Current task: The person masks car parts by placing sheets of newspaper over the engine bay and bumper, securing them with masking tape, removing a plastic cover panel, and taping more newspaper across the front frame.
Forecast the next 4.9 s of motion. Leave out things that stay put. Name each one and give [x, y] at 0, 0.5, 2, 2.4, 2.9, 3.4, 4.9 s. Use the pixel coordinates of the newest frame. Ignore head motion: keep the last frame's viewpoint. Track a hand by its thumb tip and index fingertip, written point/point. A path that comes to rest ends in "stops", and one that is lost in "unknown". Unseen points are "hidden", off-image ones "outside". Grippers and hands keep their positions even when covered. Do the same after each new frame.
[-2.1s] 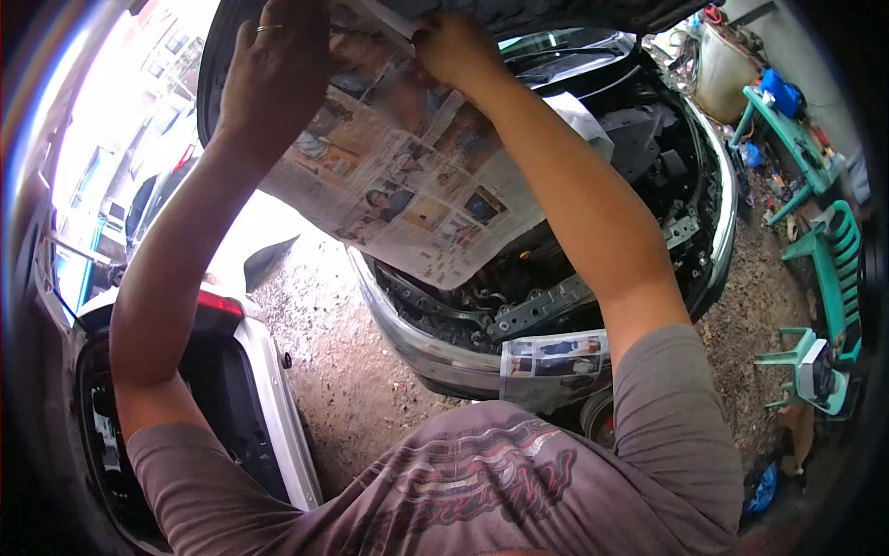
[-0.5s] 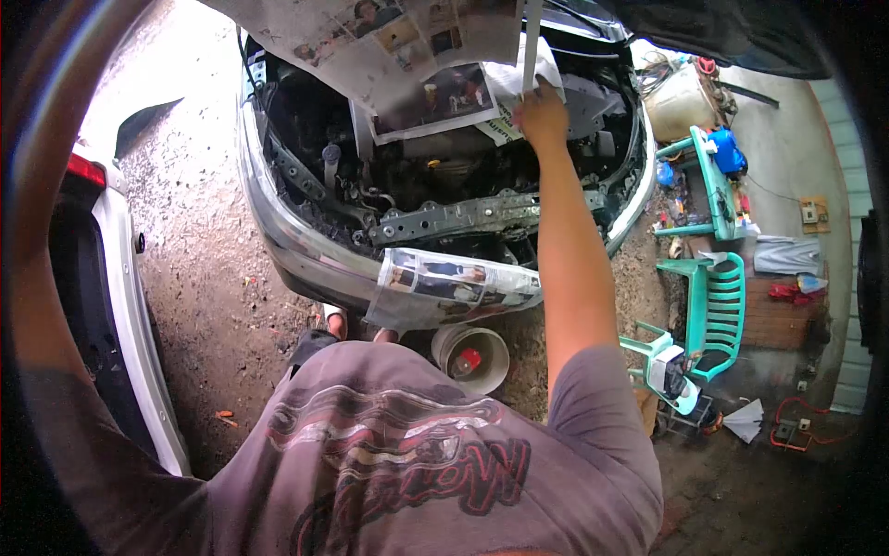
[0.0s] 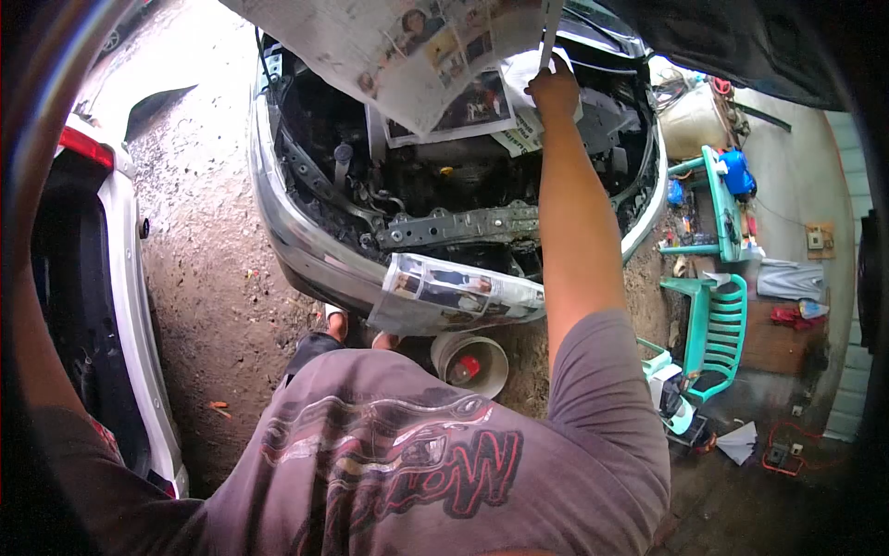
newspaper sheet with crossword and photos: hidden [398, 28] outside outside outside outside outside

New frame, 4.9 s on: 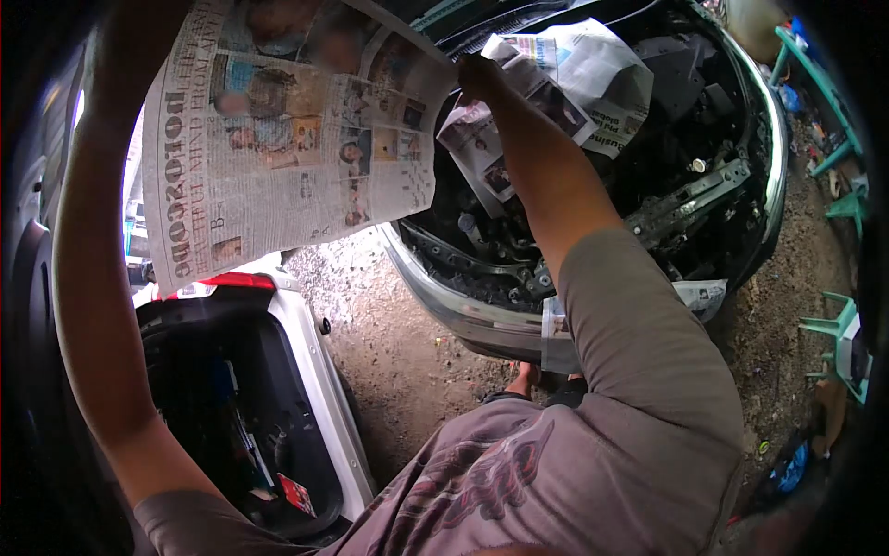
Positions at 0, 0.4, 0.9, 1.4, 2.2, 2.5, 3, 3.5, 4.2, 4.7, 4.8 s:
newspaper sheet with crossword and photos: [292, 132] [342, 90] [654, 177] hidden [708, 523] [663, 483] [562, 466] [368, 347] [269, 439] [254, 461] [249, 458]
roll of masking tape: hidden hidden hidden hidden hidden hidden hidden [749, 246] [329, 196] [333, 213] [333, 221]
right hand: [463, 105]/[465, 75] [545, 84]/[545, 73] [814, 229]/[800, 216] unknown

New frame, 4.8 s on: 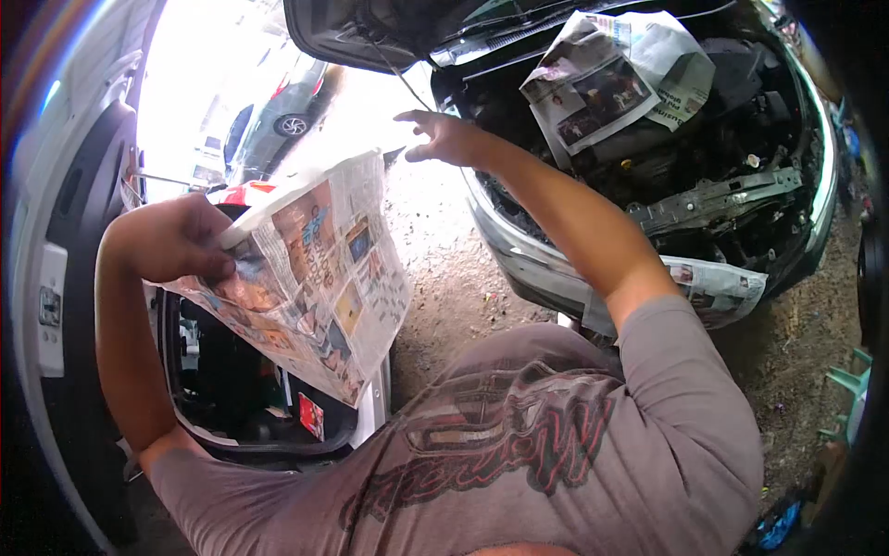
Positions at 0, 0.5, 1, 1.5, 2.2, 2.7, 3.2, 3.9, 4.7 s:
newspaper sheet with crossword and photos: [306, 271] [323, 265] [313, 277] [354, 198] [528, 314] [546, 308] [544, 309] [565, 294] [569, 275]
roll of masking tape: [427, 118] [418, 150] [430, 119] [586, 62] [704, 341] [709, 343] [694, 351] [714, 325] [726, 319]
left hand: [225, 276]/[228, 269] [223, 281]/[227, 274] [229, 295]/[234, 288] [219, 319]/[236, 264] [448, 338]/[476, 318] [451, 313]/[490, 291] [447, 318]/[488, 308] [467, 322]/[518, 297] [516, 313]/[544, 294]
right hand: [404, 158]/[394, 123] [394, 142]/[393, 143] [416, 130]/[419, 126] [591, 115]/[593, 99] [696, 390]/[695, 378] [701, 392]/[701, 382] [694, 394]/[691, 382] [713, 377]/[711, 365] [724, 373]/[718, 358]

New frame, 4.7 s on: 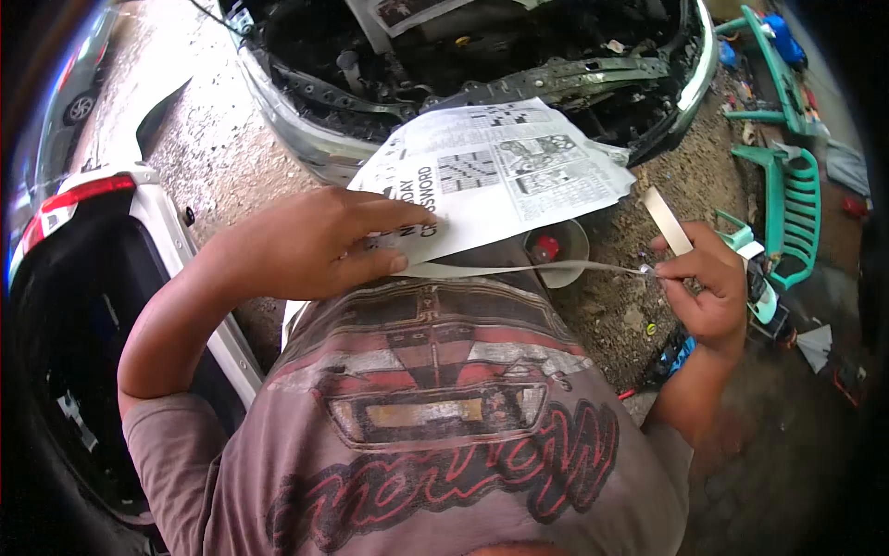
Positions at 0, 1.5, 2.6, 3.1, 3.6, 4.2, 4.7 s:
newspaper sheet with crossword and photos: [458, 188] [411, 202] [471, 194] [451, 185] [437, 187] [391, 207] [413, 226]
roll of masking tape: [667, 225] [617, 146] [607, 203] [600, 232] [545, 181] [545, 219] [560, 221]
left hand: [396, 261]/[422, 219] [331, 316]/[402, 245] [338, 292]/[423, 247] [334, 292]/[426, 241] [346, 288]/[430, 241] [288, 334]/[299, 242] [296, 368]/[308, 284]
right hand: [670, 281]/[668, 270] [621, 188]/[615, 177] [600, 232]/[599, 224] [613, 257]/[605, 218] [540, 263]/[507, 215] [555, 274]/[530, 231] [567, 264]/[557, 249]

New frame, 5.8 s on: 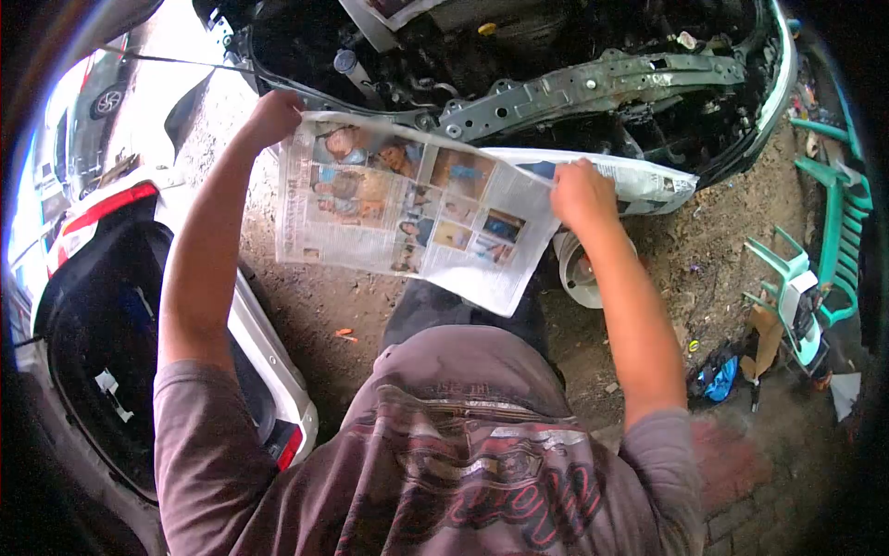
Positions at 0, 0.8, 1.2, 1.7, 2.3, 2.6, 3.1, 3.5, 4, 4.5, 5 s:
newspaper sheet with crossword and photos: [410, 206] [414, 163] [392, 140] [379, 133] [380, 131] [386, 136] [384, 133] [388, 134] [393, 130] [383, 132] [379, 128]
roll of masking tape: [583, 167] [590, 160] [489, 110] [482, 131] [481, 129] [481, 132] [472, 149] [474, 152] [475, 149] [483, 143] [499, 129]
left hand: [293, 113]/[300, 107] [307, 83]/[314, 73] [318, 51]/[326, 39] [374, 53]/[377, 46] [426, 72]/[436, 62] [437, 71]/[447, 66] [440, 70]/[443, 67] [440, 79]/[434, 72] [441, 108]/[438, 72] [429, 126]/[434, 100] [430, 140]/[428, 132]
right hand: [564, 186]/[564, 182] [566, 190]/[565, 163] [463, 134]/[462, 118] [450, 152]/[455, 153] [447, 153]/[455, 151] [444, 153]/[450, 151] [435, 171]/[440, 168] [430, 167]/[440, 168] [432, 168]/[438, 165] [446, 165]/[453, 161] [461, 157]/[464, 149]

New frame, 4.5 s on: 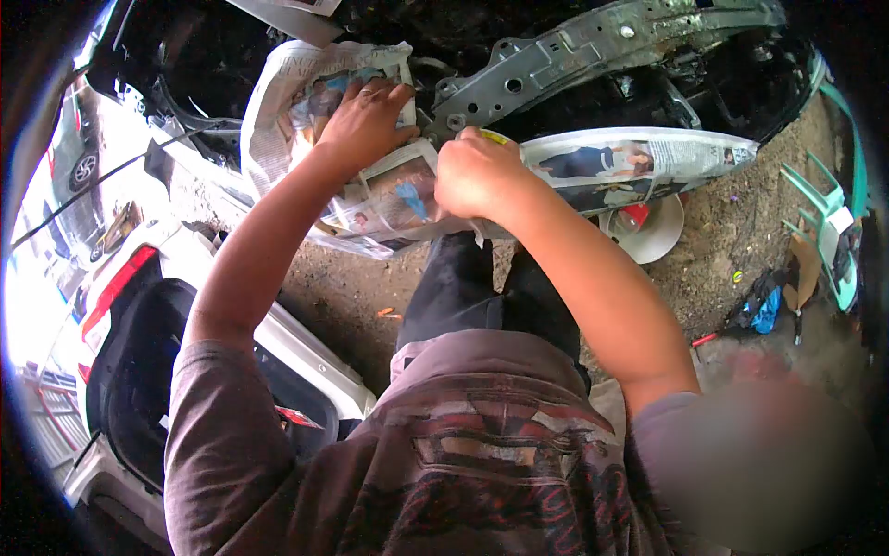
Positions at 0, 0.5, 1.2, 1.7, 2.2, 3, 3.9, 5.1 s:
newspaper sheet with crossword and photos: [354, 160] [347, 158] [361, 142] [364, 146] [385, 174] [364, 166] [367, 161] [374, 148]
roll of masking tape: [492, 143] [511, 120] [555, 194] [519, 242] [580, 171] [552, 127] hidden hidden
left hand: [413, 127]/[410, 89] [419, 151]/[414, 138] [428, 152]/[414, 131] [429, 150]/[416, 132] [423, 137]/[411, 129] [455, 169]/[439, 163] [490, 200]/[474, 153] [472, 191]/[459, 141]
right hand: [449, 189]/[457, 175] [467, 173]/[468, 157] [492, 241]/[517, 223] [496, 245]/[516, 238] [547, 201]/[562, 208] [548, 156]/[547, 153] [525, 165]/[527, 162] [577, 106]/[581, 114]

